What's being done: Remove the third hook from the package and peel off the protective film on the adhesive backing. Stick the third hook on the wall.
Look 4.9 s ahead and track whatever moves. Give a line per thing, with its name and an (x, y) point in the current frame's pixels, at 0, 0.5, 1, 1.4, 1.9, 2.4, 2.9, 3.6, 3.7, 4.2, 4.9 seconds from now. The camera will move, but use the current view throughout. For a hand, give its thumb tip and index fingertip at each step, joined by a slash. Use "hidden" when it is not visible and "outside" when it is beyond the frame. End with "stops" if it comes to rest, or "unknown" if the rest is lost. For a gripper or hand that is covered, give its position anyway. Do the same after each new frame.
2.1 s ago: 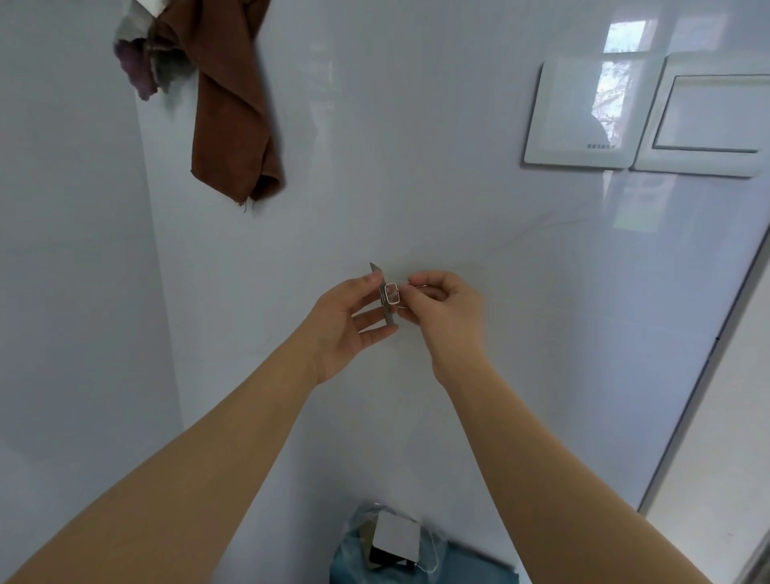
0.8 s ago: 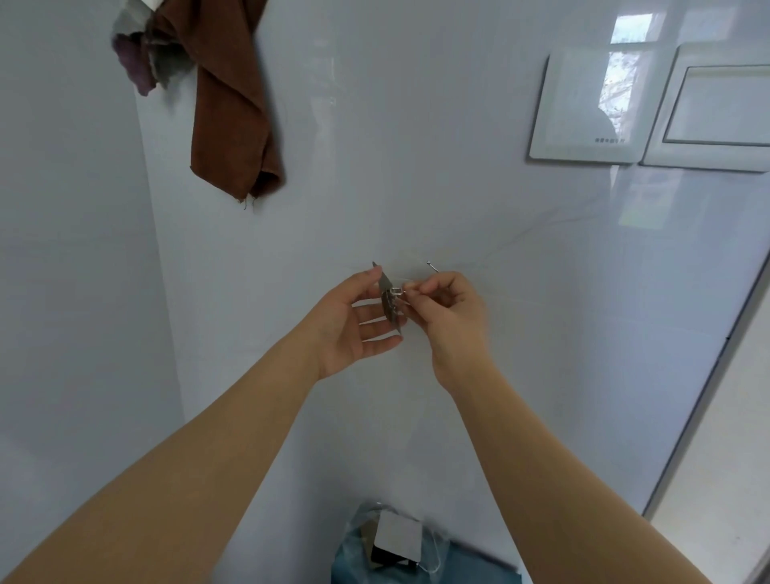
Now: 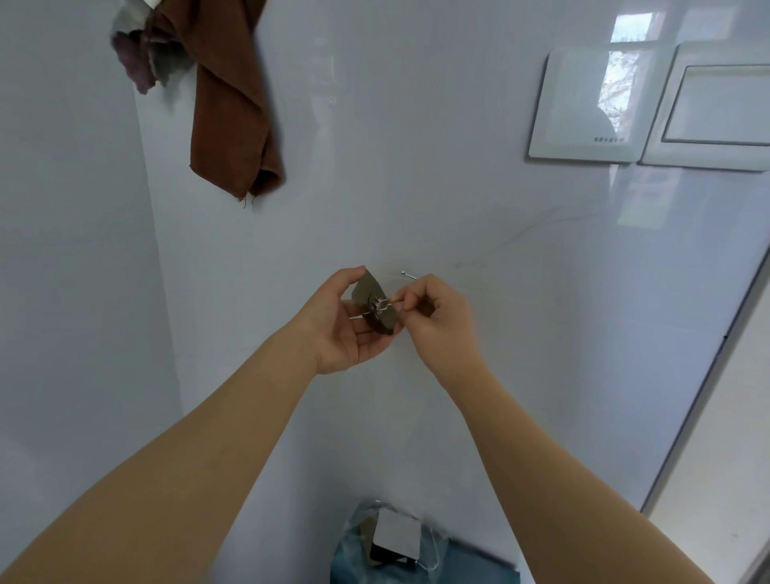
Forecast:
square metallic adhesive hook plate: (374, 301) (383, 304) (379, 294) (377, 298) (387, 244) (340, 56) outside outside stops
metal wire hook: (390, 302) (406, 299) (401, 315) (393, 325) (384, 274) (343, 94) outside outside stops
left hand: (371, 270)/(393, 303) (371, 288)/(388, 300) (372, 258)/(382, 278) (384, 258)/(384, 277) (362, 215)/(362, 222) (310, 37)/(309, 36) outside outside outside outside outside
right hand: (406, 314)/(405, 306) (407, 301)/(407, 279) (425, 283)/(410, 270) (389, 257)/(390, 265) (413, 223)/(414, 230) (369, 29)/(364, 35) outside outside outside outside outside

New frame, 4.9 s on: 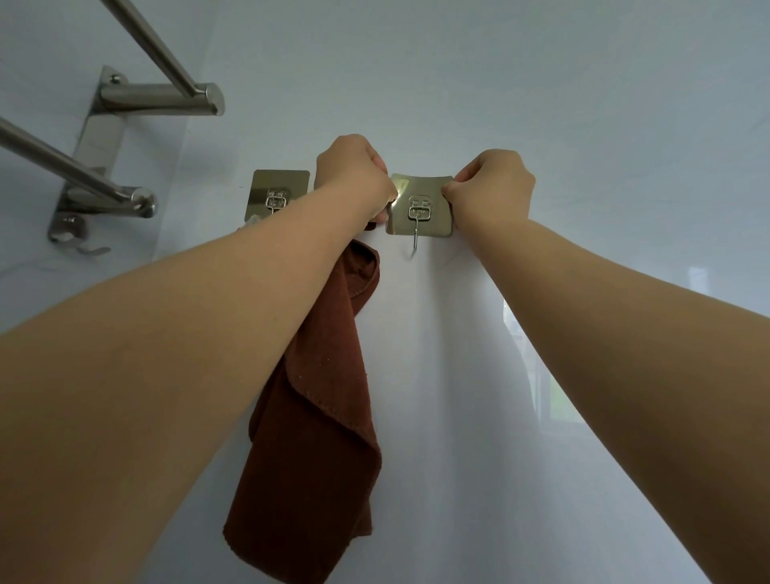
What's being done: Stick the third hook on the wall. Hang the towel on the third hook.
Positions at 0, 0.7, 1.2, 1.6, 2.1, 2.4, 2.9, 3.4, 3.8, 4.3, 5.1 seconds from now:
left hand: (382, 194)/(385, 174) (392, 210)/(400, 189) (393, 191)/(385, 158) (388, 212)/(365, 187) unknown
right hand: (461, 182)/(454, 177) (452, 207)/(445, 196) (475, 182)/(477, 168) (438, 223)/(431, 212) unknown

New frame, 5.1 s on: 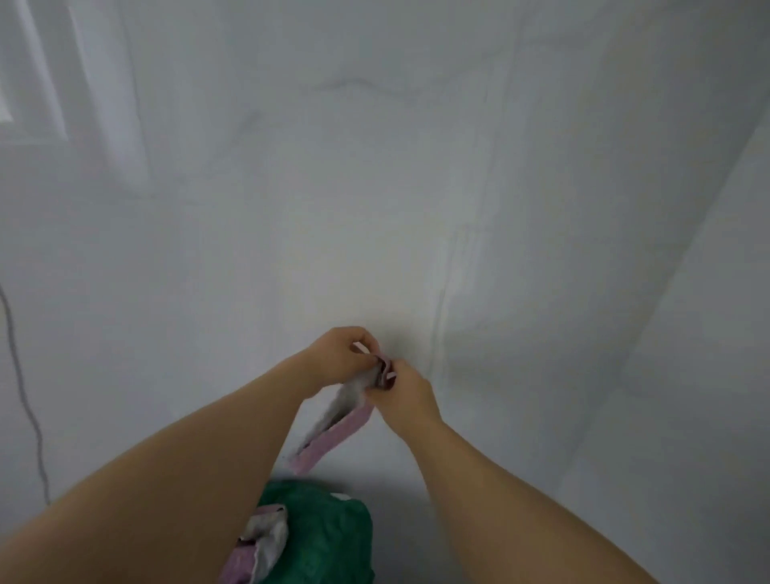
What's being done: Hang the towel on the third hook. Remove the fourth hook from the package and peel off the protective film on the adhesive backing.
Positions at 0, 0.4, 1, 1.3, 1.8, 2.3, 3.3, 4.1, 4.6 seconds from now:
pink and grey towel: (343, 415) (493, 414) outside hidden outside outside outside outside hidden
left hand: (374, 359)/(377, 358) (560, 309)/(562, 311) outside unknown
right hand: (368, 380)/(372, 373) (558, 337)/(542, 307) unknown

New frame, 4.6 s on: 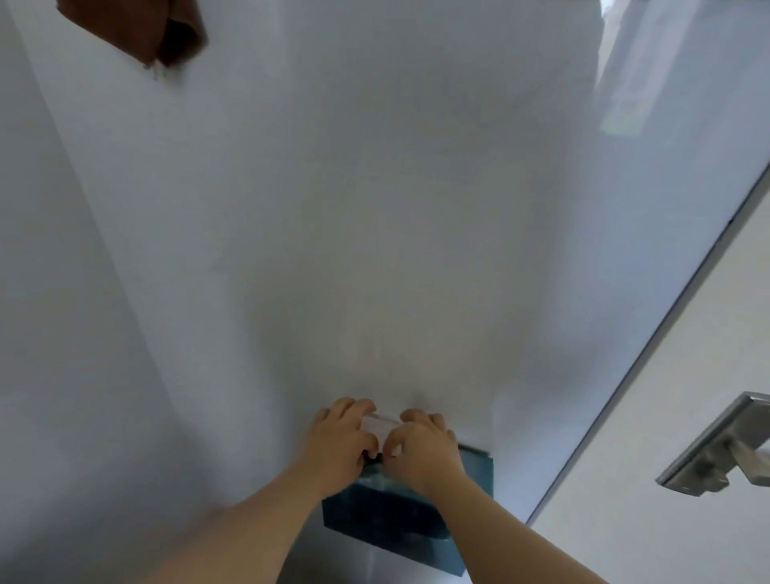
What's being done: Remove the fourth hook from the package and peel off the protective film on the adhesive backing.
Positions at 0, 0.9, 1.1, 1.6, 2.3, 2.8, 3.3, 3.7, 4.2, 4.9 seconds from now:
square metallic adhesive hook plate: (380, 431) (384, 410) (368, 392) (365, 366) (340, 410) (354, 411) (359, 416) (356, 414) (345, 386) (342, 270)
metal wire hook: hidden hidden hidden hidden hidden hidden hidden hidden (386, 398) (401, 259)
left hand: (358, 490)/(371, 471) (378, 410)/(380, 402) (369, 375)/(372, 372) (361, 340)/(362, 343) (328, 395)/(327, 399) (341, 397)/(340, 400) (346, 406)/(347, 406) (345, 399)/(344, 405) (328, 371)/(334, 377) (314, 252)/(322, 251)
right hand: (385, 449)/(380, 442) (391, 406)/(387, 403) (376, 386)/(374, 391) (381, 348)/(380, 343) (400, 454)/(400, 438) (402, 445)/(400, 429) (421, 458)/(416, 448) (403, 441)/(399, 436) (399, 379)/(392, 391) (385, 258)/(387, 256)

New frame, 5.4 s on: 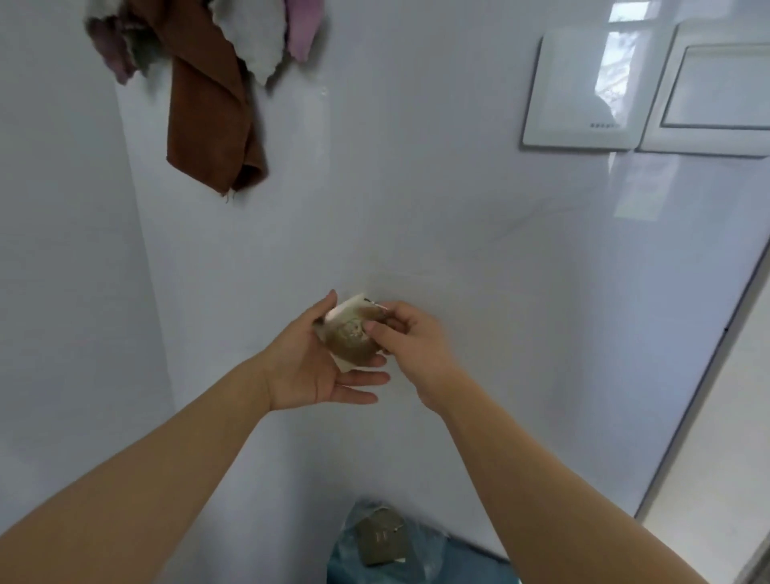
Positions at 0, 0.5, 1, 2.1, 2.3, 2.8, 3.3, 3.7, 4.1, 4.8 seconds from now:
square metallic adhesive hook plate: (351, 330) (342, 296) (353, 272) (341, 280) (343, 277) (339, 278) (328, 265) (346, 268) (347, 256) (338, 288)
metal wire hook: (410, 313) (403, 272) (383, 268) (364, 284) (358, 286) (350, 293) (334, 281) (346, 295) (347, 310) (340, 322)
left hand: (341, 292)/(387, 339) (338, 281)/(373, 285) (365, 273)/(369, 258) (338, 266)/(369, 275) (327, 252)/(368, 266) (313, 251)/(348, 242) (303, 233)/(337, 223) (329, 243)/(348, 246) (358, 240)/(345, 250) (333, 255)/(340, 250)
right hand: (363, 320)/(361, 314) (404, 275)/(393, 271) (388, 259)/(372, 260) (362, 289)/(353, 284) (356, 293)/(349, 292) (347, 299)/(342, 289) (349, 282)/(354, 287) (360, 273)/(355, 281) (351, 270)/(351, 281) (344, 279)/(333, 287)

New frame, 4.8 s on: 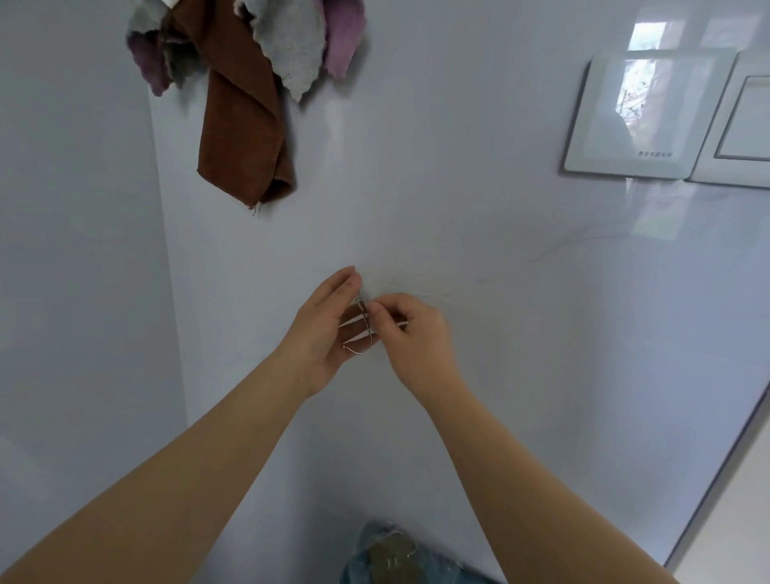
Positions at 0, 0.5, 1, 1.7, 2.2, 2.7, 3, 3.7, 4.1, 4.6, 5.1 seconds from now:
square metallic adhesive hook plate: (363, 307) (366, 314) (365, 309) (363, 313) (374, 318) (374, 315) (369, 305) (344, 304) (352, 321) (422, 469) (436, 509)
metal wire hook: (365, 342) (365, 348) (361, 347) (367, 356) (370, 358) (368, 360) (376, 357) (357, 346) (356, 362) (420, 515) hidden
clear protective film: hidden (375, 302) (372, 318) (381, 311) (383, 316) (385, 312) (389, 312) (399, 306) (423, 316) (492, 484) hidden
left hand: (361, 273)/(366, 268) (370, 284)/(377, 273) (369, 289)/(366, 280) (374, 300)/(382, 282) (377, 288)/(385, 285) (378, 291)/(377, 281) (369, 290)/(367, 303) (321, 290)/(313, 303) (324, 306)/(319, 321) (398, 447)/(396, 460) (414, 482)/(415, 495)
right hand: (370, 299)/(359, 306) (377, 301)/(374, 315) (368, 306)/(359, 313) (382, 311)/(378, 321) (373, 310)/(370, 318) (389, 305)/(384, 315) (392, 303)/(388, 311) (422, 293)/(412, 296) (451, 315)/(447, 320) (503, 474)/(499, 483) (497, 581)/outside

